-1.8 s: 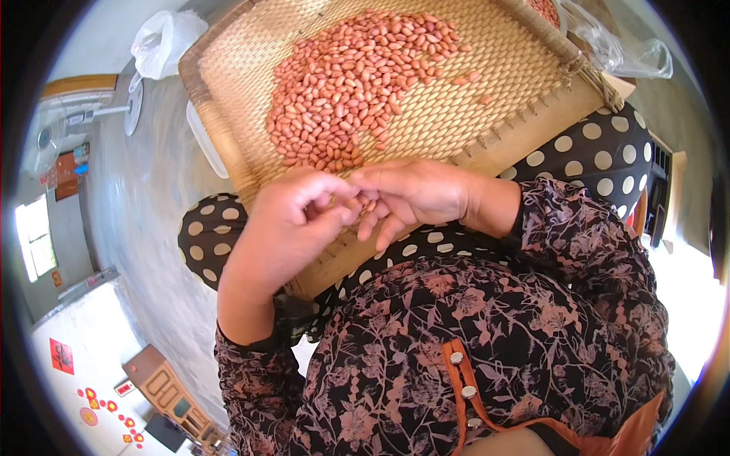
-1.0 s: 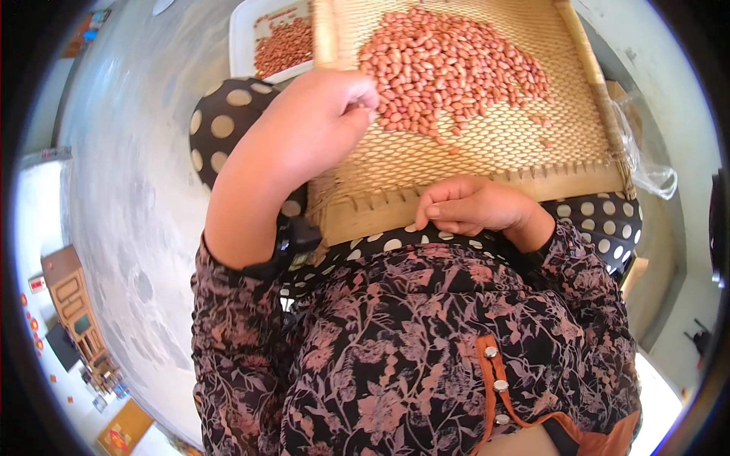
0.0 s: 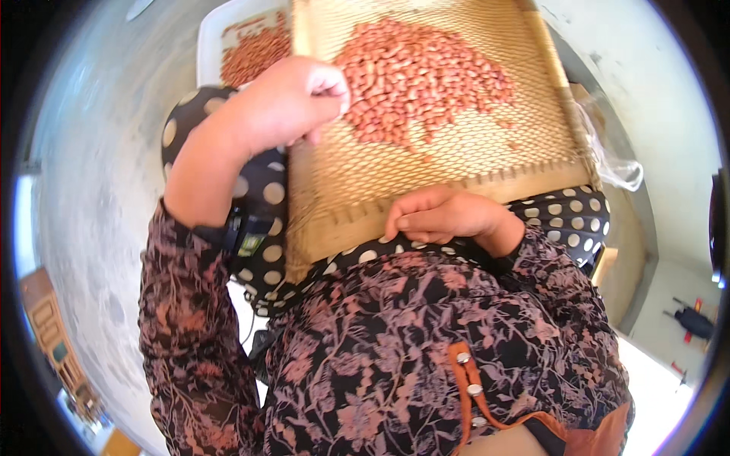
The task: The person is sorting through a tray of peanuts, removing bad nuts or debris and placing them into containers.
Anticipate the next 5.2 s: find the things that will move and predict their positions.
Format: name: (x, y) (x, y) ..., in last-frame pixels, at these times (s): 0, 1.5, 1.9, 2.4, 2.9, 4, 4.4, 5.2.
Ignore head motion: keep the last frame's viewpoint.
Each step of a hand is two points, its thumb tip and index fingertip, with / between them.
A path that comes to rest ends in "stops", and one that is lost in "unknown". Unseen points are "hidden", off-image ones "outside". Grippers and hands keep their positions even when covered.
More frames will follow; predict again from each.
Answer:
left hand: (344, 109)/(339, 116) (412, 129)/(418, 133) (408, 108)/(420, 111) outside (367, 86)/(376, 85) outside outside (371, 124)/(381, 126)
right hand: (402, 223)/(393, 238) (400, 222)/(382, 234) (398, 224)/(382, 237) (398, 226)/(385, 241) (393, 226)/(382, 242) (388, 231)/(378, 246) (387, 229)/(377, 245) (389, 237)/(378, 252)

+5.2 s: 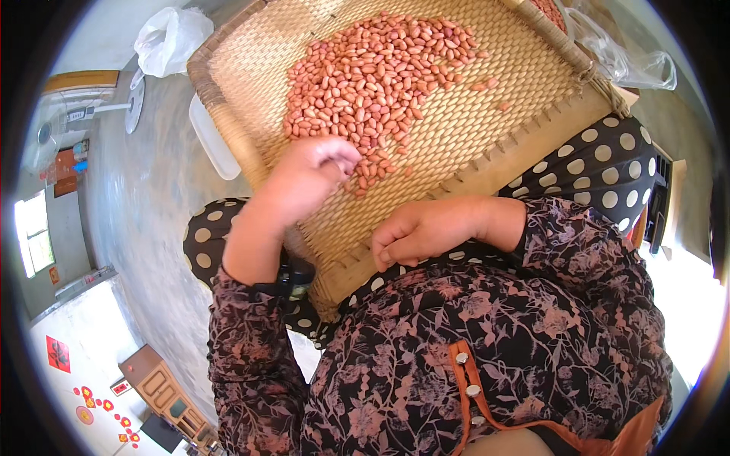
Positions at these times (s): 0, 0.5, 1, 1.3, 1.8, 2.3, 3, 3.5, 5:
woven bamboo tray of peanuts: (388, 105) (388, 105) (388, 105) (409, 91) (405, 90) (391, 91) (382, 87) (362, 71) (355, 78)
white plastic tub of peanuts: (214, 139) (214, 139) (214, 139) (222, 127) (241, 140) (243, 153) (269, 224) (269, 224) hidden
left hand: (341, 167)/(352, 161) (159, 155)/(166, 145) (262, 161)/(259, 150) (282, 164)/(273, 148) (282, 180)/(278, 172) (274, 149)/(272, 148) (224, 163)/(227, 151) (270, 157)/(265, 136) (255, 157)/(254, 136)
right hand: (387, 261)/(387, 272) (393, 250)/(396, 265) (461, 238)/(451, 251) (499, 216)/(495, 224) (495, 196)/(501, 208) (480, 180)/(489, 188) (461, 175)/(471, 185) (453, 169)/(464, 184) (454, 186)/(462, 201)

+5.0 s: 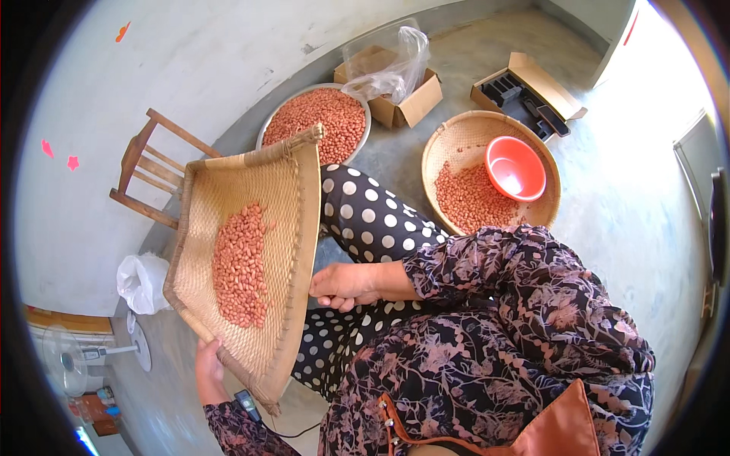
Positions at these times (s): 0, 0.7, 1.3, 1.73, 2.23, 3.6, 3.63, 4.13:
woven bamboo tray of peanuts: (249, 262) (255, 275) (268, 275) (266, 270) (260, 274) (238, 253) stops
left hand: (219, 339)/(215, 327) (223, 347)/(215, 335) (224, 349)/(218, 337) (226, 348)/(218, 335) (224, 347)/(216, 334) (273, 277)/(267, 269) (272, 278)/(267, 271) (275, 270)/(271, 266)
right hand: (312, 294)/(323, 300) (349, 211)/(339, 229) (470, 152)/(460, 157) (331, 236)/(335, 243) (312, 317)/(311, 315) (297, 286)/(296, 290) stops

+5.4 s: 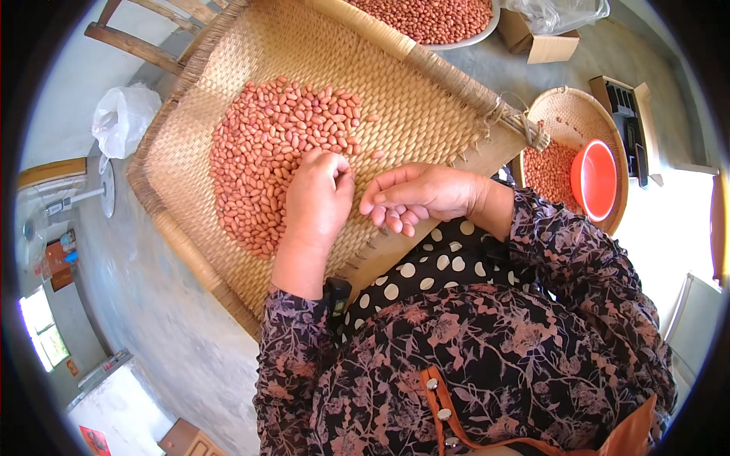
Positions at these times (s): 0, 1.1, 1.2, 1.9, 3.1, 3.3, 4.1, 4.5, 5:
left hand: (348, 174)/(342, 171) (364, 184)/(370, 161) (357, 173)/(362, 153) (343, 123)/(341, 119) (361, 266)/(346, 220) (354, 281)/(350, 246) (286, 226)/(281, 201) (298, 230)/(289, 205) (310, 223)/(315, 199)
right hand: (378, 200)/(368, 214) (387, 216)/(391, 237) (387, 216)/(391, 237) (390, 199)/(387, 226) (428, 243)/(436, 258) (428, 246)/(436, 259) (432, 204)/(436, 225) (429, 203)/(433, 226) unknown

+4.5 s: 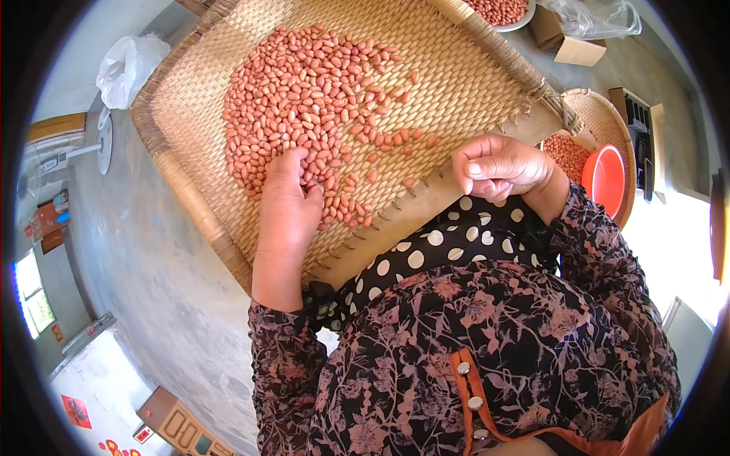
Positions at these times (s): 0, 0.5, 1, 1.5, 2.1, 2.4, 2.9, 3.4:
left hand: (313, 186)/(306, 157) (332, 176)/(341, 149) (344, 181)/(344, 146) (355, 181)/(363, 147) (285, 218)/(301, 215) (248, 194)/(261, 182) (268, 182)/(278, 172) (292, 188)/(296, 180)

